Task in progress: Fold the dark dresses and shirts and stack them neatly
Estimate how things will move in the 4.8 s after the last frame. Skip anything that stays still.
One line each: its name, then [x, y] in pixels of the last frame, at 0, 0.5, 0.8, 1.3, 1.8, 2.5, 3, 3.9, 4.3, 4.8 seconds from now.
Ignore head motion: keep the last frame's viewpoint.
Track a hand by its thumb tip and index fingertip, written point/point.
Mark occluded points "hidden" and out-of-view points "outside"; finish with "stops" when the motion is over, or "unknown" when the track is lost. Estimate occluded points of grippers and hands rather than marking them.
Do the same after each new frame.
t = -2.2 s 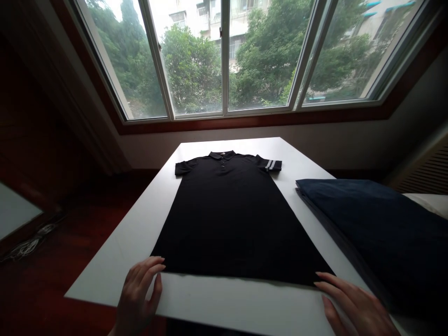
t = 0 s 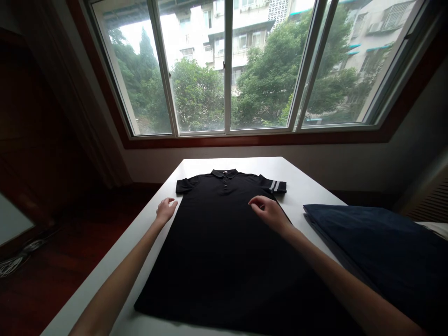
black polo shirt with striped sleeve: [231, 241] [231, 241] [229, 227] [228, 226] [229, 225] [227, 220] [226, 215] [229, 219] [229, 213] [229, 218]
left hand: [177, 202]/[176, 203] [187, 186]/[180, 189] [188, 181]/[184, 182] [198, 184]/[195, 184] [199, 184]/[200, 181] [189, 193]/[193, 187] [188, 190]/[191, 191] [192, 187]/[191, 192] stops
right hand: [253, 206]/[249, 207] [245, 196]/[241, 197] [245, 197]/[242, 198] [244, 197]/[241, 198] [244, 197]/[241, 198] [244, 198]/[241, 198] [248, 192]/[245, 193] [278, 188]/[282, 184] [267, 187]/[260, 177] [268, 196]/[261, 185]

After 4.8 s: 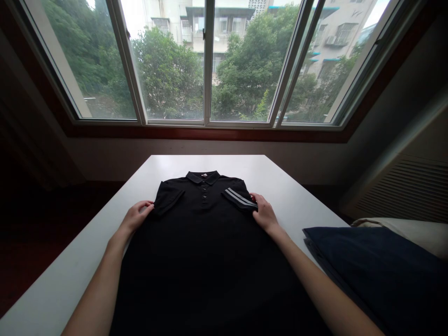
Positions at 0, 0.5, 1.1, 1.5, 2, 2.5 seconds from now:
right hand: [257, 211]/[249, 195] [262, 209]/[257, 207] [254, 210]/[250, 205] [242, 210]/[243, 207] stops

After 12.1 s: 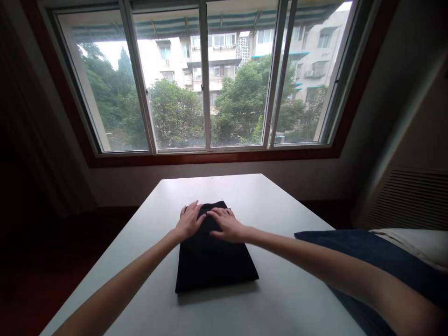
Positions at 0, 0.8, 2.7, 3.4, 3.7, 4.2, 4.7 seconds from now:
black polo shirt with striped sleeve: [214, 250] [206, 237] [390, 180] outside outside outside outside
left hand: [203, 215]/[203, 206] [164, 290]/[164, 273] outside unknown
right hand: [212, 234]/[208, 212] [188, 288]/[195, 259] outside outside outside/[436, 258] [373, 241]/[385, 251] [394, 199]/[406, 215]

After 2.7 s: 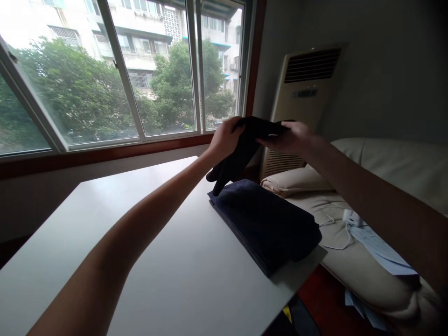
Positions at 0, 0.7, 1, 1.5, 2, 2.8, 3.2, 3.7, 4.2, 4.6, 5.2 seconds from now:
black polo shirt with striped sleeve: [242, 145] [285, 231] [280, 231] [279, 230] [271, 214] [261, 225] [248, 227] stops
left hand: [242, 127]/[247, 129] [285, 268]/[281, 256] [223, 197]/[215, 193] [224, 206]/[217, 204] [225, 175]/[223, 173] [206, 215]/[202, 203] [140, 242]/[140, 232] [131, 292]/[134, 269] [149, 286]/[150, 260] [149, 279]/[152, 256] unknown
right hand: [276, 129]/[262, 125] [331, 213]/[329, 207] [259, 182]/[258, 182] [243, 183]/[248, 186] [249, 156]/[253, 164] [230, 178]/[231, 176] [156, 221]/[158, 211] [156, 274]/[154, 255] [150, 285]/[148, 261] [149, 285]/[147, 261] [153, 279]/[148, 260]

